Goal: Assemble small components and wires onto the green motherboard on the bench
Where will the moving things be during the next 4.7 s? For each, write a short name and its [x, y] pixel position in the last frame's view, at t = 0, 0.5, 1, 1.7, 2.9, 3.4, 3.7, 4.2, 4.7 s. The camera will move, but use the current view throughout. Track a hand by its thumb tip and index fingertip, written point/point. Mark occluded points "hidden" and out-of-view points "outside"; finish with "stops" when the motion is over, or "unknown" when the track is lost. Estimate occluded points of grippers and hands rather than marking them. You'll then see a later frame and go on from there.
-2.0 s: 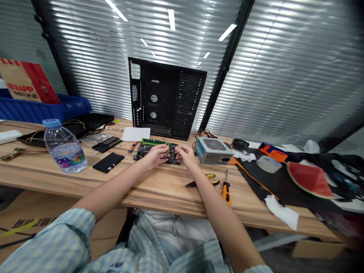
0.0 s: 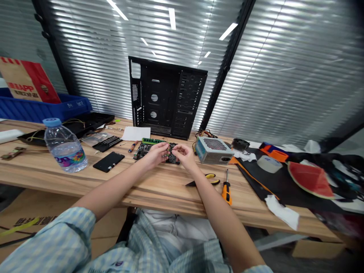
left hand: [170, 146]/[168, 146] [169, 145]/[167, 145] [171, 148]/[169, 147] [173, 154]/[171, 154] [174, 152]/[173, 153] [175, 154]/[175, 153] [174, 151]/[172, 152] [166, 143]/[165, 143] [166, 142]/[164, 142]
right hand: [172, 151]/[173, 150] [169, 156]/[169, 152] [172, 152]/[169, 151] [175, 149]/[172, 149] [178, 147]/[175, 147] [178, 146]/[176, 147] [178, 146]/[177, 144] [167, 157]/[167, 158] [169, 154]/[168, 157]

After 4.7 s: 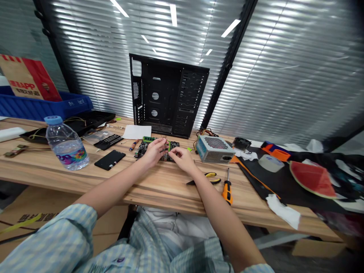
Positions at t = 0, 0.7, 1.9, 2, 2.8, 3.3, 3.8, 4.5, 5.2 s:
thin wire: [168, 152] [173, 147] [173, 150] [173, 151] [172, 149] [173, 148] [165, 152] [170, 150] [175, 147]
left hand: [167, 141]/[165, 141] [169, 145]/[167, 145] [173, 151]/[171, 154] [174, 152]/[171, 154] [172, 150]/[171, 151] [173, 150]/[172, 150] [166, 140]/[164, 141] [170, 145]/[170, 144] [172, 147]/[170, 148]
right hand: [170, 153]/[169, 156] [178, 146]/[177, 147] [174, 149]/[176, 145] [174, 150]/[175, 146] [173, 149]/[173, 151] [174, 147]/[175, 150] [165, 156]/[164, 156] [169, 153]/[170, 155] [179, 145]/[179, 148]

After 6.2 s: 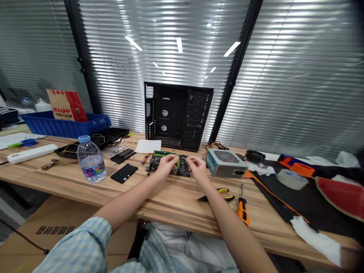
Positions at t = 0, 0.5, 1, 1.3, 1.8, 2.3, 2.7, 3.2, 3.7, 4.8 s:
thin wire: [182, 158] [185, 157] [180, 161] [180, 163] [186, 164] [188, 177] [188, 175] [188, 163] [187, 162] [182, 156]
left hand: [180, 158]/[179, 158] [180, 158]/[178, 158] [180, 157]/[178, 158] [182, 159]/[180, 159] [187, 167]/[185, 168] [190, 181]/[188, 181] [189, 177]/[186, 180] [188, 168]/[184, 171] [187, 166]/[184, 168] [180, 156]/[177, 158]
right hand: [187, 158]/[187, 160] [191, 156]/[190, 159] [182, 162]/[182, 165] [179, 165]/[179, 169] [186, 160]/[185, 161] [180, 168]/[180, 168] [183, 163]/[185, 165] [190, 157]/[190, 159] [191, 157]/[192, 160] [188, 158]/[187, 155]

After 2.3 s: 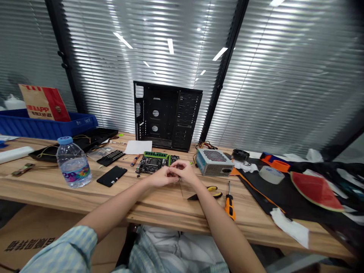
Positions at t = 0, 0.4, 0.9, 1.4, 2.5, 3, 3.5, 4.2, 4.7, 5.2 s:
thin wire: [179, 177] [179, 176] [178, 163] [178, 163] [173, 157] [172, 162] [173, 164] [173, 162] [175, 159] [174, 159]
left hand: [180, 181]/[178, 181] [179, 177]/[177, 180] [178, 168]/[175, 171] [177, 167]/[174, 169] [170, 157]/[168, 159] [174, 164]/[172, 165] [175, 165]/[173, 166] [175, 165]/[173, 165] [174, 163]/[172, 164] [174, 162]/[171, 164]
right hand: [170, 169]/[170, 168] [174, 164]/[175, 166] [180, 158]/[181, 159] [181, 157]/[183, 160] [178, 159]/[178, 156] [172, 167]/[172, 159] [173, 165]/[173, 164] [173, 164]/[174, 164] [179, 158]/[179, 155] [176, 160]/[176, 160]

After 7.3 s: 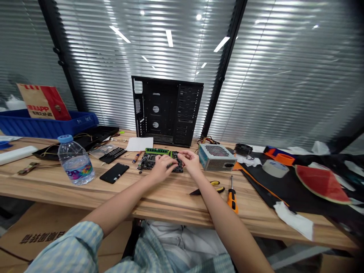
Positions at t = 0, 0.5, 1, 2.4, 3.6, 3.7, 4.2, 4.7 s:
thin wire: [177, 159] [179, 163] [176, 165] [172, 170] [175, 175] stops
left hand: [177, 165]/[178, 165] [178, 173]/[178, 175] [179, 171]/[178, 171] [165, 161]/[167, 163] [168, 162]/[169, 164] [168, 162]/[169, 164] [168, 162]/[170, 164] [171, 156]/[173, 151]
right hand: [178, 154]/[179, 153] [180, 156]/[179, 157] [176, 160]/[175, 162] [177, 165]/[175, 164] [186, 166]/[183, 166] [185, 166]/[184, 166] [186, 162]/[185, 162] [181, 157]/[179, 156]

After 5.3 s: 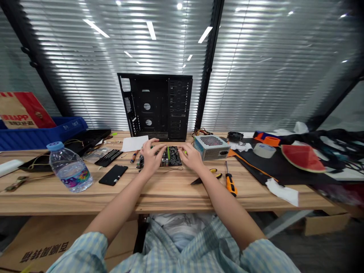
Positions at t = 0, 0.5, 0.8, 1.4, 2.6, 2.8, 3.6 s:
left hand: [165, 147]/[166, 146] [163, 146]/[164, 145] [169, 151]/[169, 152] [170, 151]/[174, 153] [166, 146]/[166, 142] [164, 144]/[164, 141] [168, 149]/[168, 145]
right hand: [179, 151]/[178, 147] [181, 147]/[180, 149] [183, 144]/[182, 145] [184, 145]/[182, 146] [184, 143]/[185, 145] [177, 147]/[178, 147] [172, 153]/[173, 154]

